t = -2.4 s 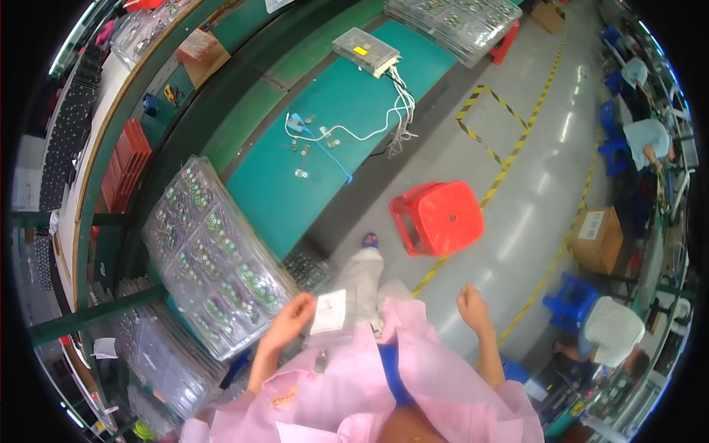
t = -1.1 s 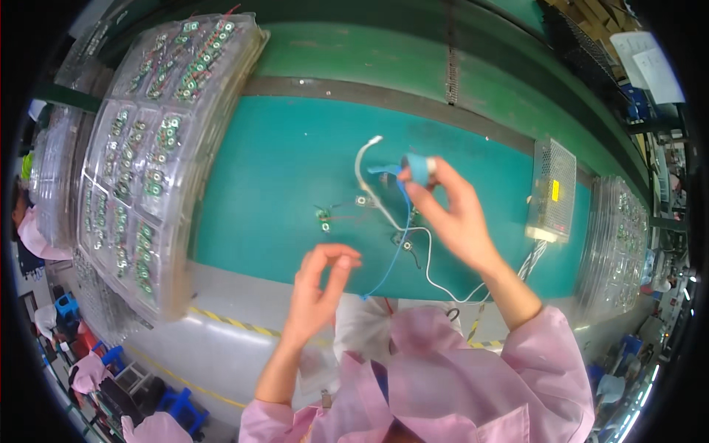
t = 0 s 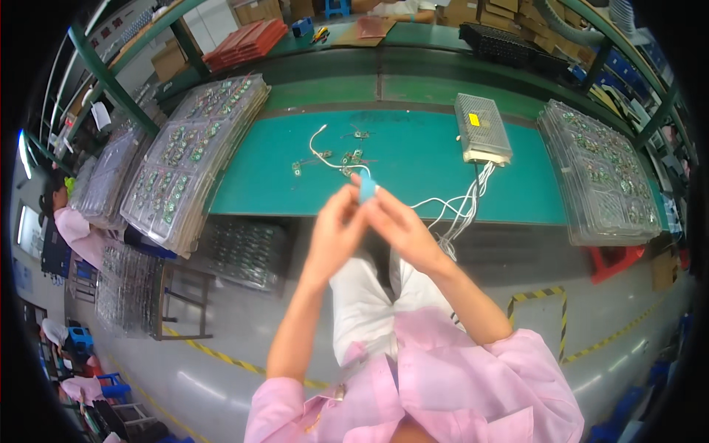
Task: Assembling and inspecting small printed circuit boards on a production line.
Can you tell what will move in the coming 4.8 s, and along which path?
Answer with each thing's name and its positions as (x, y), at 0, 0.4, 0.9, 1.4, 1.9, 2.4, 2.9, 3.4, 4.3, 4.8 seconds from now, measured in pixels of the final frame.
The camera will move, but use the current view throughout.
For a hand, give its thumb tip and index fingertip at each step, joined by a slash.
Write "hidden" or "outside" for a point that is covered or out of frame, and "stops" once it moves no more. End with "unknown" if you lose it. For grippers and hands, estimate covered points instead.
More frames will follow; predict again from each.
blue anti-static wrist strap: (367, 188) (392, 218) (447, 239) (409, 227) (430, 234) (409, 225) (435, 224) (457, 187) (466, 187) (466, 189)
left hand: (371, 203)/(375, 199) (402, 266)/(403, 257) (420, 275)/(424, 269) (408, 291)/(409, 269) (398, 263)/(401, 245) (396, 254)/(403, 248) (391, 263)/(397, 256) (355, 259)/(362, 258) (355, 268)/(364, 271) (359, 269)/(368, 274)
right hand: (380, 198)/(358, 183) (403, 246)/(381, 193) (439, 186)/(397, 161) (355, 203)/(352, 175) (358, 171)/(341, 178) (341, 181)/(339, 181) (351, 171)/(345, 175) (371, 168)/(367, 174) (369, 174)/(376, 182) (367, 183)/(373, 189)

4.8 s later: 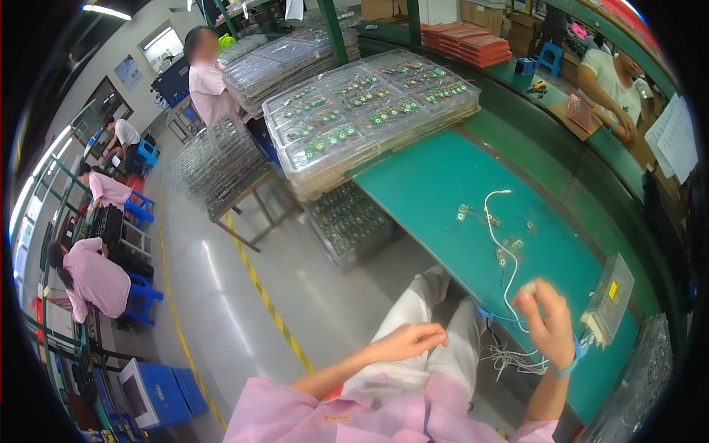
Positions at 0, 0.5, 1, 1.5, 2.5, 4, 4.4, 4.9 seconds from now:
blue anti-static wrist strap: (569, 361) (533, 374) (489, 382) (509, 368) (547, 326) (563, 321) (564, 325) (560, 316)
left hand: (440, 338)/(441, 346) (436, 338)/(438, 345) (427, 341)/(431, 344) (423, 341)/(429, 343) (376, 324)/(379, 328) (405, 281)/(410, 283) (387, 318)/(393, 318) (394, 307)/(395, 304)
right hand: (520, 298)/(518, 304) (448, 338)/(440, 330) (365, 396)/(321, 372) (395, 368)/(382, 362) (532, 266)/(526, 266) (543, 286)/(545, 284) (543, 300)/(547, 296) (534, 288)/(535, 286)

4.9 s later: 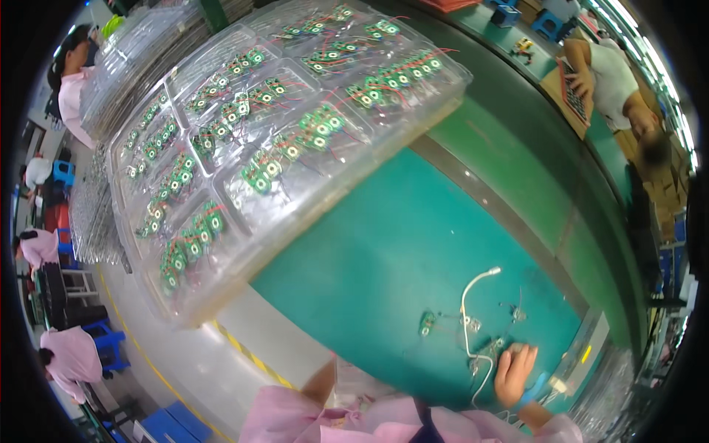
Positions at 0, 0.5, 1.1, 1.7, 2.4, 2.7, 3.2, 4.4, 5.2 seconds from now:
white USB power cable: (484, 358) (484, 358) (485, 348) (436, 407) (414, 403) (416, 409) (418, 414) (456, 404) (443, 396)
small green circuit board with wires: (474, 364) (474, 364) (474, 364) (474, 364) (474, 364) (472, 354) (486, 378) (488, 420) (469, 403)
blue anti-static wrist strap: (528, 395) (535, 395) (520, 352) (502, 427) (510, 404) (509, 405) (515, 424) (513, 436) (512, 425)
left hand: (345, 324)/(346, 316) (328, 320)/(330, 317) (312, 367)/(318, 372) (436, 382)/(452, 384) (423, 356)/(433, 363) (430, 360)/(438, 362) (441, 372)/(443, 371) (462, 408)/(459, 408) (453, 400)/(448, 402)
right hand: (506, 356)/(508, 353) (513, 340)/(515, 336) (484, 317)/(483, 316) (444, 412)/(448, 405) (468, 352)/(484, 343) (466, 352)/(482, 342) (485, 373)/(481, 367) (483, 411)/(478, 407) (468, 402)/(459, 394)

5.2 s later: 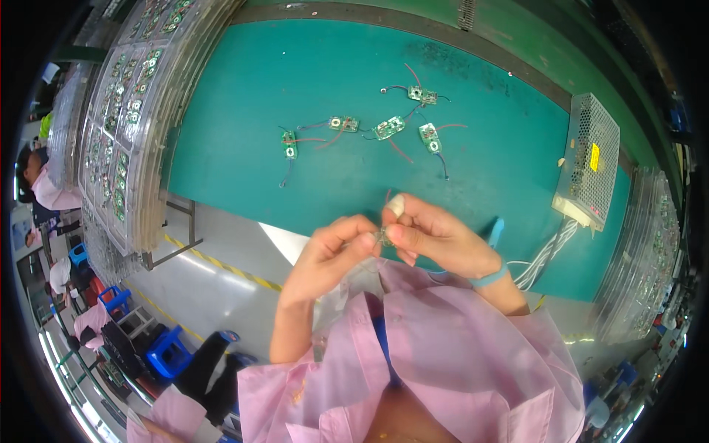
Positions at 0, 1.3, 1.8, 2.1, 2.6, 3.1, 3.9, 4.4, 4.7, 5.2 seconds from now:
white USB power cable: (373, 239) (327, 264) (336, 264) (343, 255) (369, 261) (386, 264) (388, 274) (370, 254) (358, 276) (339, 287)
small green circuit board with wires: (383, 236) (329, 204) (283, 188) stops
small green circuit board with wires: (289, 144) (289, 144) (287, 137) (311, 124) (386, 239) (395, 269) (395, 277) (374, 255) (367, 239) (313, 251)
blue anti-static wrist strap: (491, 274) (503, 259) (401, 177) (463, 209) (483, 286) (498, 276) (502, 268) (508, 250) (502, 233) (430, 278)
left hand: (374, 238)/(377, 245) (290, 219)/(308, 225) (323, 253)/(323, 245) (337, 226)/(340, 220) (360, 236)/(372, 241) (374, 260)/(385, 271) (376, 270)/(384, 278) (369, 256)/(377, 261) (339, 230)/(351, 237) (309, 251)/(332, 263)
right hand: (391, 237)/(380, 228) (370, 216)/(358, 197) (293, 136)/(303, 123) (319, 133)/(331, 122) (395, 237)/(385, 224) (402, 281)/(397, 267) (404, 285)/(402, 271) (396, 264)/(398, 257) (379, 202)/(387, 221) (347, 232)/(356, 265)

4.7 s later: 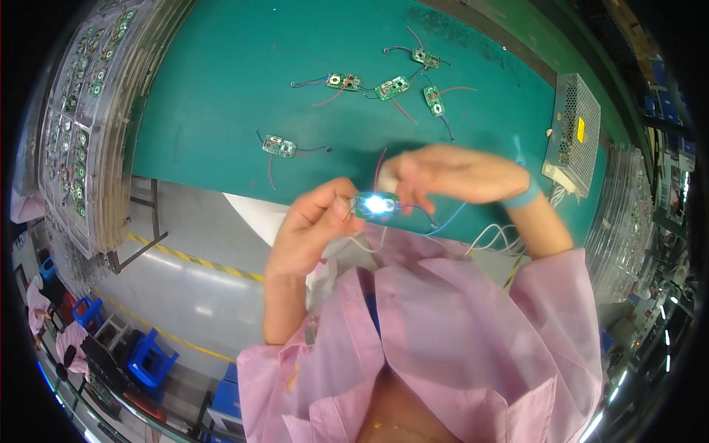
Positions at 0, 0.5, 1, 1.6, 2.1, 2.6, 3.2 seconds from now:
white USB power cable: (368, 248) (356, 260) (343, 227) (323, 221) (344, 180) (371, 187) (384, 193)
small green circuit board with wires: (378, 205) (356, 211) (234, 110) stops
small green circuit board with wires: (343, 81) (343, 81) (343, 81) (349, 80) (408, 64) (393, 163) (396, 172)
blue anti-static wrist strap: (524, 193) (491, 233) (461, 161) (486, 150) (526, 188) (495, 258) (498, 264)
left hand: (345, 197)/(356, 205) (318, 221)/(343, 234) (327, 189)/(318, 181) (307, 169)/(300, 165) (352, 188)/(355, 180) (372, 200)/(380, 191) (383, 204)/(387, 195)
right hand: (396, 163)/(401, 184) (382, 190)/(394, 229) (301, 131)/(287, 111) (360, 80)/(353, 53) (413, 77)/(394, 71) (406, 170)/(383, 166) (415, 179)/(390, 175)

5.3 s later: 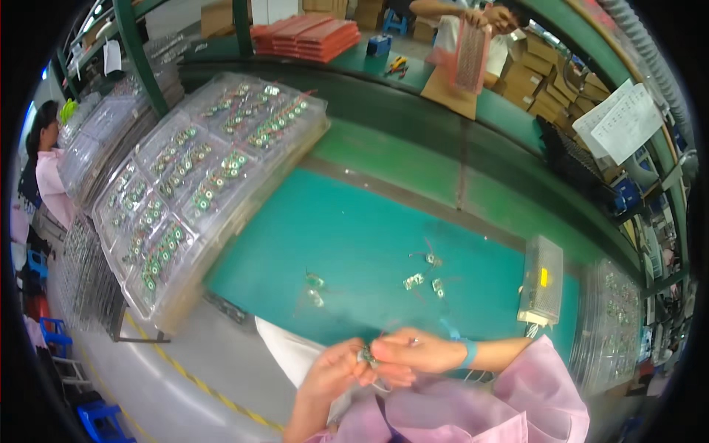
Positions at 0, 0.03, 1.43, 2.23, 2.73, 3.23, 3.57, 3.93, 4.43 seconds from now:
white USB power cable: (374, 385) (377, 382) (354, 355) (376, 360) (399, 361) (391, 308) (390, 305) (382, 306) (426, 336)
small green circuit board with wires: (366, 356) (364, 352) (331, 259) (321, 266) stops
small green circuit board with wires: (413, 281) (413, 281) (413, 281) (413, 281) (423, 277) (431, 281) (435, 302) (436, 319) (437, 337)
blue anti-static wrist strap: (469, 353) (468, 351) (432, 285) (498, 326) (487, 332) (484, 340) (475, 349) (480, 361) (492, 374)
left hand: (349, 356)/(358, 367) (348, 355)/(356, 366) (327, 303)/(328, 306) (373, 326)/(375, 327) (385, 314)/(384, 310) (387, 312)/(384, 310) (385, 307)/(382, 307) (378, 313)/(378, 311) (418, 339)/(424, 348)
right hand: (379, 347)/(397, 379) (377, 346)/(395, 377) (349, 270)/(342, 251) (437, 278)/(433, 261) (426, 291)/(426, 277) (442, 282)/(431, 276) (445, 286)/(432, 285) (434, 307)/(425, 320) (440, 330)/(432, 337)

